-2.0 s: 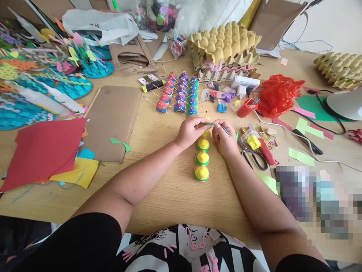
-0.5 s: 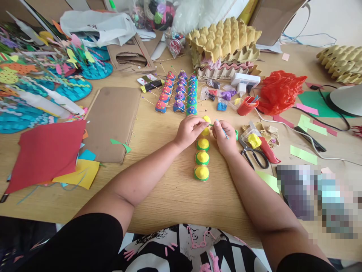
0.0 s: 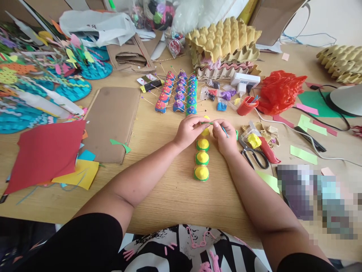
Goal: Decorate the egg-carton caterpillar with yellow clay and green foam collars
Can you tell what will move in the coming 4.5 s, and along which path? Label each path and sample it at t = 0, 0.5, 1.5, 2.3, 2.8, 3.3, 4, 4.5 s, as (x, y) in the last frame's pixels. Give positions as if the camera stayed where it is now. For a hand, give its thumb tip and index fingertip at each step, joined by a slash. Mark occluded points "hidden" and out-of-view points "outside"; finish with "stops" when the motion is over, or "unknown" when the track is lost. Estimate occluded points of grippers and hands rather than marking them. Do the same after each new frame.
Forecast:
left hand: (210, 124)/(210, 122) (209, 122)/(209, 122) (209, 122)/(207, 126) (209, 121)/(206, 123) (210, 124)/(208, 120) (209, 121)/(200, 129) (207, 118)/(203, 123) (206, 117)/(204, 116)

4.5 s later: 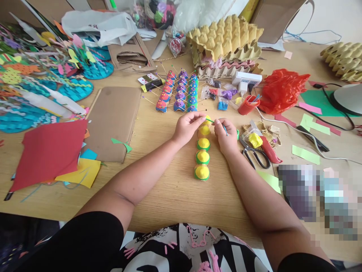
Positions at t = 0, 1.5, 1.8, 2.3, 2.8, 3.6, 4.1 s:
green collar strip: (209, 120) (208, 123) (206, 129) (205, 134) (206, 136) (204, 136) (202, 135)
thin blue sculpting tool: hidden (223, 130) (221, 133) (220, 134) stops
left hand: (207, 117)/(205, 116) (207, 117)/(204, 117) (204, 124)/(205, 121) (199, 131)/(203, 129) (199, 132)/(203, 129) (200, 132)/(203, 129) (199, 122)/(197, 124)

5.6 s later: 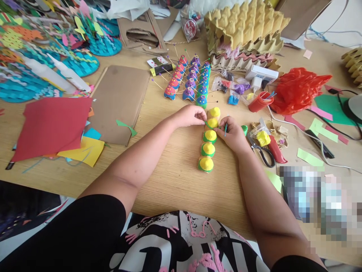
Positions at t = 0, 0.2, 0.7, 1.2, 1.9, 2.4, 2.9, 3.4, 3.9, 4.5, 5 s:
egg-carton caterpillar with yellow clay cones: (210, 136) (210, 136) (210, 136) (210, 136) (210, 136) (210, 136) (210, 136) (210, 136) (210, 136) (212, 135) (217, 132)
green collar strip: (210, 127) (210, 127) (211, 127) (212, 127) (212, 128) (212, 128) (212, 128) (212, 128) (212, 128) (213, 127) (219, 123)
thin blue sculpting tool: (226, 129) (226, 129) (226, 128) (229, 128) (229, 127) (228, 126) (227, 125) (225, 123) (231, 123) (227, 128) (233, 133)
left hand: (204, 124)/(205, 121) (204, 123)/(206, 120) (204, 122)/(206, 121) (205, 121)/(206, 120) (208, 125)/(205, 119) (207, 128)/(204, 120) (208, 129)/(205, 120) (208, 130)/(205, 121) (205, 128)/(205, 121) (206, 127)/(205, 120) (213, 120)/(208, 113)
right hand: (210, 128)/(221, 127) (210, 128)/(220, 127) (210, 129)/(220, 127) (217, 129)/(222, 127) (218, 126)/(223, 125) (218, 125)/(222, 124) (217, 124)/(220, 123) (217, 121)/(219, 121) (224, 120)/(224, 120) (221, 130)/(219, 131) (224, 126)/(229, 125)

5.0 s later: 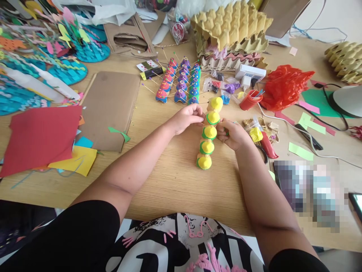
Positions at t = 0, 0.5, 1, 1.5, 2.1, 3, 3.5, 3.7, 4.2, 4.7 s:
egg-carton caterpillar with yellow clay cones: (209, 132) (211, 134) (211, 134) (208, 134) (203, 130) (203, 133) (200, 137) (201, 137) (204, 139) (204, 139)
green collar strip: (211, 123) (214, 124) (214, 125) (210, 124) (206, 120) (206, 122) (202, 127) (202, 126) (206, 125) (207, 126)
thin blue sculpting tool: (226, 132) (226, 133) (227, 133) (226, 124) (219, 125) (224, 123) (221, 125) (228, 120) (225, 120) (224, 121)
left hand: (205, 121)/(200, 114) (212, 111)/(212, 120) (216, 111)/(216, 124) (210, 105)/(214, 119) (208, 104)/(211, 115) (202, 103)/(207, 113) (199, 108)/(203, 118) (201, 108)/(205, 119) (203, 112)/(203, 120) (204, 114)/(205, 121)
right hand: (216, 126)/(221, 124) (217, 125)/(223, 125) (218, 127)/(223, 126) (224, 116)/(221, 118) (223, 119)/(223, 123) (218, 121)/(220, 125) (212, 124)/(216, 128) (219, 118)/(223, 124) (206, 118)/(217, 123) (204, 123)/(218, 127)

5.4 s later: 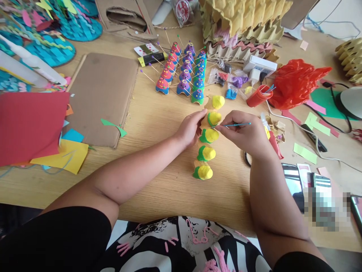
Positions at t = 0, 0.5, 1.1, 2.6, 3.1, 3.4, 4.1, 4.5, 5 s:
left hand: (209, 106)/(210, 115) (209, 105)/(211, 114) (210, 107)/(210, 116) (210, 112)/(210, 121) (212, 113)/(210, 123) stops

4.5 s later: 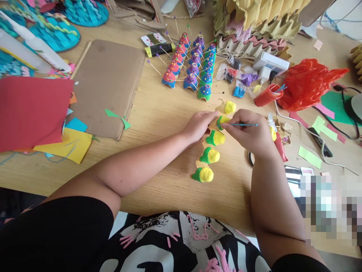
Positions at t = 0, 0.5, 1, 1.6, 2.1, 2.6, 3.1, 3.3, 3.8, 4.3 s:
right hand: (218, 124)/(232, 130) (220, 124)/(234, 128) (221, 123)/(232, 129) (220, 124)/(233, 128) (219, 122)/(233, 128) (220, 119)/(234, 126) (222, 119)/(237, 124) (222, 119)/(238, 125) (223, 121)/(238, 126) (221, 121)/(234, 127)

